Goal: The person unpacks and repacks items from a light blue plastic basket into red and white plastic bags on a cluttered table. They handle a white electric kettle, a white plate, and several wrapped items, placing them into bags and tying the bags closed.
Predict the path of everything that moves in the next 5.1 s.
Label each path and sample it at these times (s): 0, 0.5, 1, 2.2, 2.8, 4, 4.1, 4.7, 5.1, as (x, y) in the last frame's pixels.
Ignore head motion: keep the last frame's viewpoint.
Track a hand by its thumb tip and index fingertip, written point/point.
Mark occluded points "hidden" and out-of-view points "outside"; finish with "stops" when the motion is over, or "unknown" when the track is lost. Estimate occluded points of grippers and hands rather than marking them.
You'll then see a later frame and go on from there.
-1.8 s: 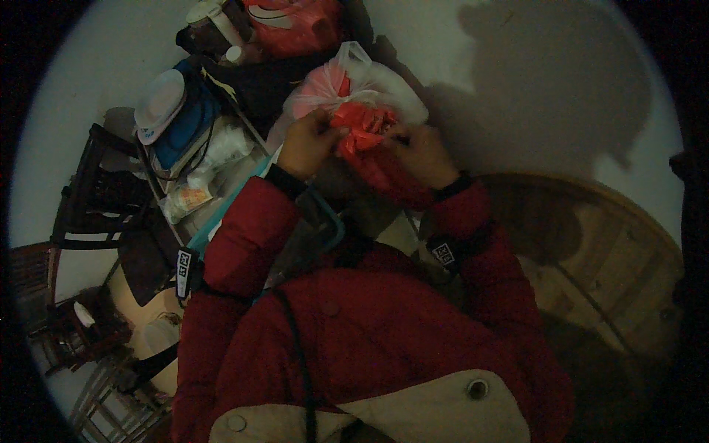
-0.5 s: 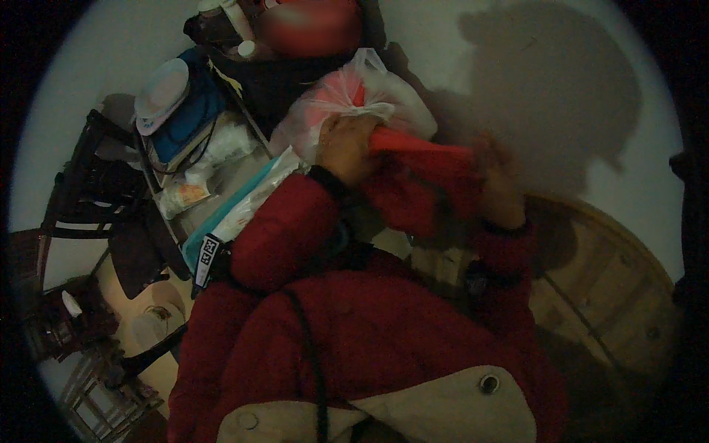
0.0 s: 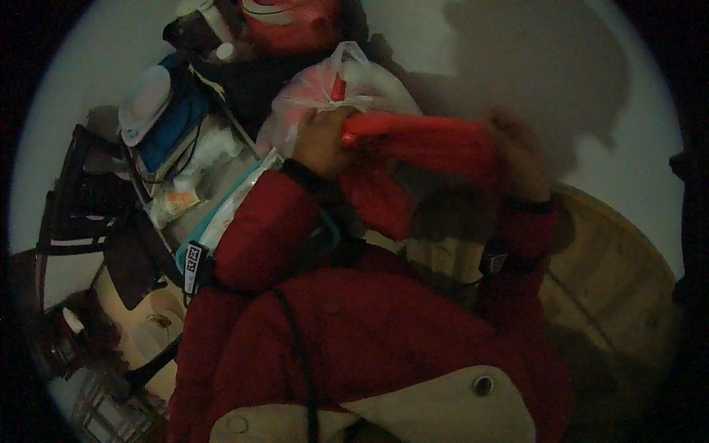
red plastic bag: (427, 142) (397, 139) (387, 137) (473, 166) (264, 127) (179, 206) (172, 208) (173, 161) (275, 55)
left hand: (363, 149)/(355, 112) (372, 142)/(354, 117) (326, 144)/(328, 149) (363, 143)/(356, 112) (224, 173)/(241, 124) (119, 202)/(115, 185) (106, 198)/(102, 184) (74, 142)/(77, 132) (70, 141)/(72, 119)
right hand: (485, 128)/(474, 121) (413, 133)/(409, 129) (442, 102)/(438, 105) (481, 167)/(459, 142) (294, 215)/(268, 207) (140, 176)/(142, 163) (142, 168)/(141, 156) (149, 86)/(155, 89) outside

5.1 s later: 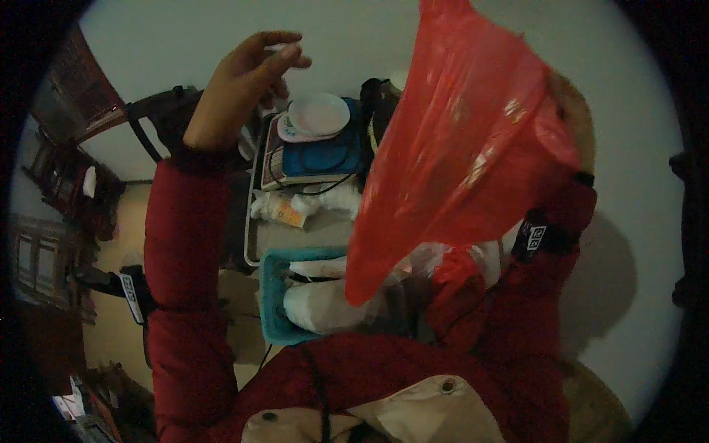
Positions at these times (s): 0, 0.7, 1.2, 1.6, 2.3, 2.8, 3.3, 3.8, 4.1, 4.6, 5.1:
red plastic bag: (460, 144) (354, 57) (332, 176) (302, 170) (305, 207) (256, 147) (283, 203) (283, 206) (280, 207) (283, 200) (305, 204)
white and glass electric kettle: (396, 86) (396, 86) (396, 86) (396, 86) (396, 86) (396, 86) (396, 86) (405, 83) (404, 72) (407, 16) (300, 54)
left hand: (299, 49)/(298, 39) (358, 97)/(337, 66) (305, 137)/(314, 140) (195, 163)/(211, 155) (249, 197)/(250, 179) (199, 224)/(196, 209) (191, 211)/(195, 209) (200, 217)/(208, 215) (201, 218)/(208, 214) (212, 196)/(221, 187) (266, 137)/(275, 143)
right hand: (514, 89)/(498, 87) (423, 86)/(419, 88) (338, 147)/(342, 146) (400, 152)/(409, 155) (365, 160)/(361, 149) (357, 162)/(349, 151) (405, 101)/(410, 101) (403, 123)/(403, 101) (408, 115)/(408, 90) (460, 75)/(459, 57) (499, 120)/(479, 94)

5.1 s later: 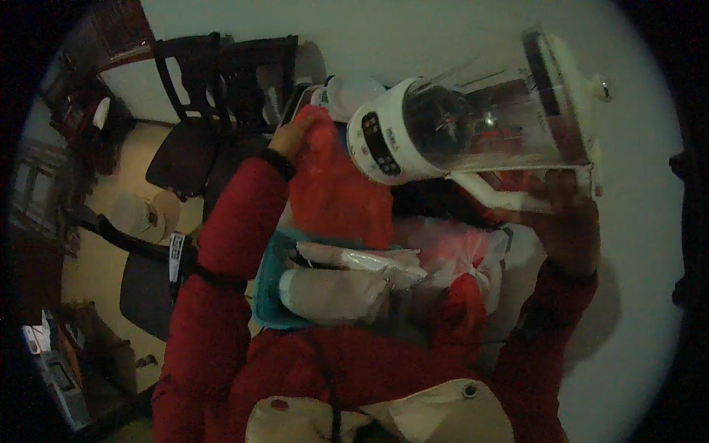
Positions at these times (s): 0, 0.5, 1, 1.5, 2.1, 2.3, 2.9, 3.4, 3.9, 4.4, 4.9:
red plastic bag: (336, 194) (309, 179) (304, 196) (369, 136) (360, 144) (357, 137) (359, 138) (353, 101) (347, 108) (320, 168) (314, 182)
white and glass electric kettle: (471, 116) (382, 166) (368, 178) (388, 161) (391, 171) (402, 170) (442, 157) (422, 101) (385, 102) (338, 174) (320, 187)
left hand: (314, 118)/(319, 125) (309, 121)/(323, 125) (358, 116)/(356, 109) (397, 226)/(397, 210) (329, 251)/(341, 236) (312, 221)/(319, 203) (308, 205)/(312, 186) (302, 198)/(303, 181) (329, 261)/(338, 244) (337, 253)/(344, 239) (289, 261)/(293, 248)
right hand: (557, 204)/(548, 172) (425, 211)/(413, 192) (407, 226)/(396, 213) (400, 214)/(389, 191) (411, 213)/(396, 186) (416, 214)/(398, 186) (379, 251)/(366, 217) (353, 191)/(343, 169) (312, 190)/(303, 177) (290, 235)/(285, 230) (284, 244)/(281, 242)

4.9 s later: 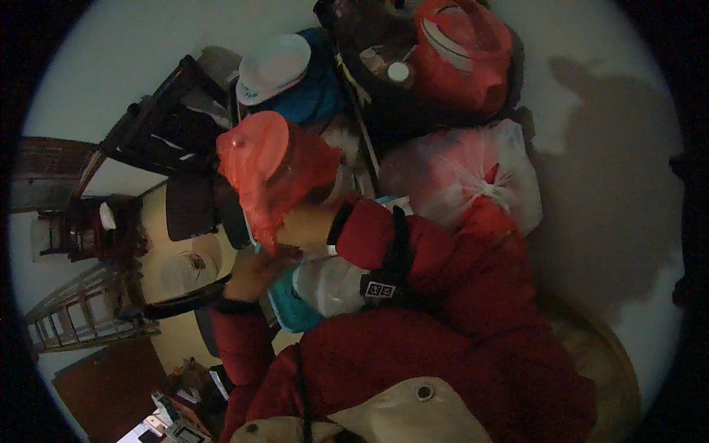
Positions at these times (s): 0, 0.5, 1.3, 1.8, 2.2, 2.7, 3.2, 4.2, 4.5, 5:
red plastic bag: (277, 172) (256, 182) (247, 196) (257, 182) (233, 180) (221, 183) (215, 189) (222, 172) (205, 179) (216, 170)
white and glass electric kettle: (288, 172) (276, 182) (264, 205) (268, 194) (232, 187) (221, 188) (212, 192) (220, 183) (215, 178) (209, 172)
left hand: (288, 267)/(291, 248) (240, 218)/(247, 221) (217, 239)/(229, 226) (209, 227)/(217, 210) (155, 239)/(162, 213) (127, 248)/(134, 226) (142, 234)/(142, 218) (182, 205)/(181, 193) (168, 196)/(176, 178) (193, 194)/(201, 176)
right hand: (287, 244)/(285, 242) (266, 248)/(266, 246) (264, 155)/(263, 151) (310, 144)/(306, 135) (297, 157)/(292, 153) (304, 124)/(301, 115) (317, 170)/(322, 164) (327, 233)/(318, 211) (310, 199)/(302, 183) (286, 156)/(260, 137)

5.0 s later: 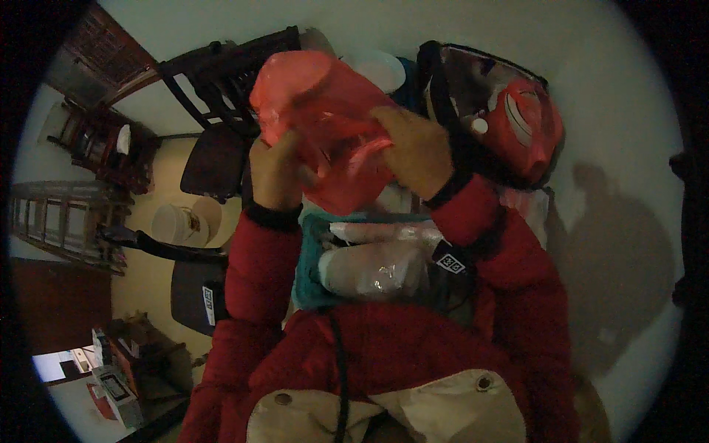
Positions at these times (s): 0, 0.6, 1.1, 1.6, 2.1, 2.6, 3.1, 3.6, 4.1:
red plastic bag: (327, 124) (352, 142) (365, 139) (380, 152) (391, 146) (389, 152) (379, 152) outside (526, 34)
white and glass electric kettle: (321, 122) (348, 139) (363, 137) (381, 150) (389, 144) (391, 150) (379, 144) outside (528, 31)
left hand: (298, 131)/(308, 122) (334, 146)/(347, 135) (370, 190)/(373, 159) (398, 215)/(391, 178) (379, 172)/(373, 156) (381, 178)/(377, 151) (344, 125)/(336, 109) outside outside
right hand: (385, 144)/(376, 119) (365, 240)/(357, 233) (378, 175)/(373, 162) (389, 181)/(387, 162) (373, 227)/(359, 202) (393, 194)/(384, 174) (487, 218)/(477, 206) (522, 241)/(515, 232) (517, 239)/(509, 232)

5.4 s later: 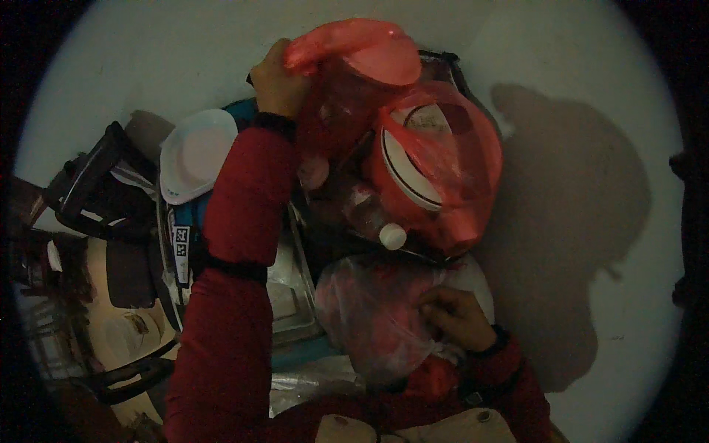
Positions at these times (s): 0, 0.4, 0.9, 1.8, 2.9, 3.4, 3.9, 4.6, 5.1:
red plastic bag: (349, 89) (338, 89) (324, 98) (317, 118) stops
white and glass electric kettle: (349, 89) (338, 89) (324, 98) (317, 118) stops
red plastic bag: hidden hidden hidden (437, 406) (439, 383) (450, 379) (460, 376) (466, 376) (474, 380)
left hand: (312, 54)/(299, 46) (297, 54)/(304, 52) (273, 92)/(256, 77) (276, 248)/(276, 217) (405, 358)/(391, 348) (439, 363)/(435, 355) (445, 363)/(440, 356) (464, 407)/(461, 399) (460, 394)/(456, 392)
right hand: (426, 309)/(421, 308) (425, 305)/(420, 302) (425, 324)/(417, 312) (470, 408)/(468, 396) (469, 368)/(468, 356) (462, 395)/(466, 362) (474, 407)/(483, 387) (483, 402)/(488, 394) (501, 391)/(497, 381)

